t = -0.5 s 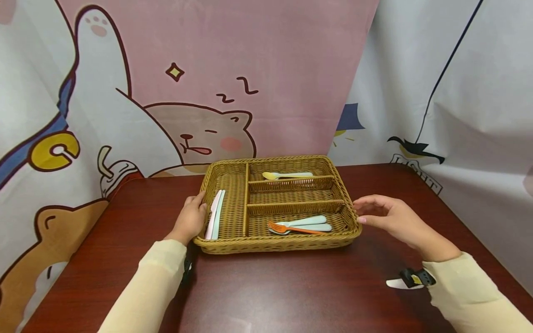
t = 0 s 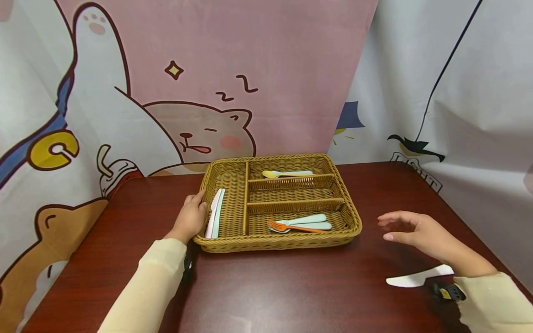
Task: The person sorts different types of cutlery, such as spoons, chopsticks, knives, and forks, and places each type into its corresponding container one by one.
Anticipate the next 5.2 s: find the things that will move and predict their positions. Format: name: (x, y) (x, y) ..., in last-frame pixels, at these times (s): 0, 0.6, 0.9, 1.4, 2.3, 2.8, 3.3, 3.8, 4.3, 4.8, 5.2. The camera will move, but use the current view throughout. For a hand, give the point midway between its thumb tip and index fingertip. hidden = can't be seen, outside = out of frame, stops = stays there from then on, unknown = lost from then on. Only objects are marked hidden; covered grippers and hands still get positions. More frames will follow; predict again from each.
white plastic knife: (421, 277) (421, 277) (421, 277) (421, 277) (434, 277) (432, 277) (424, 255) (407, 241) (390, 227) (363, 212) (344, 204)
right hand: (387, 228) (412, 249) (424, 259) (435, 270) (438, 278) (440, 278) (433, 261) (410, 245) (391, 230) (366, 215) (348, 207)

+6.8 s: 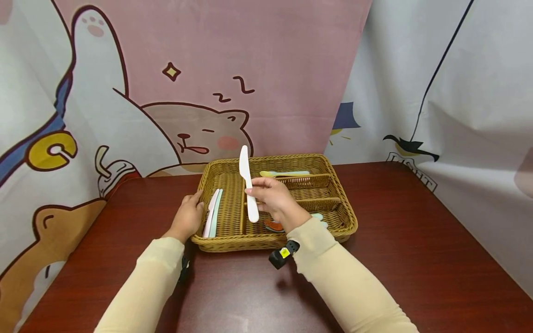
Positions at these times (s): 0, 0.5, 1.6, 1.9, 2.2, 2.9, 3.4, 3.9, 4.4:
white plastic knife: (249, 184) (230, 189) (217, 196) (216, 198) (214, 202) (212, 207) (210, 214) stops
right hand: (252, 187) (232, 190) (219, 198) (219, 199) (218, 203) (216, 209) (216, 211) (215, 206) (233, 194)

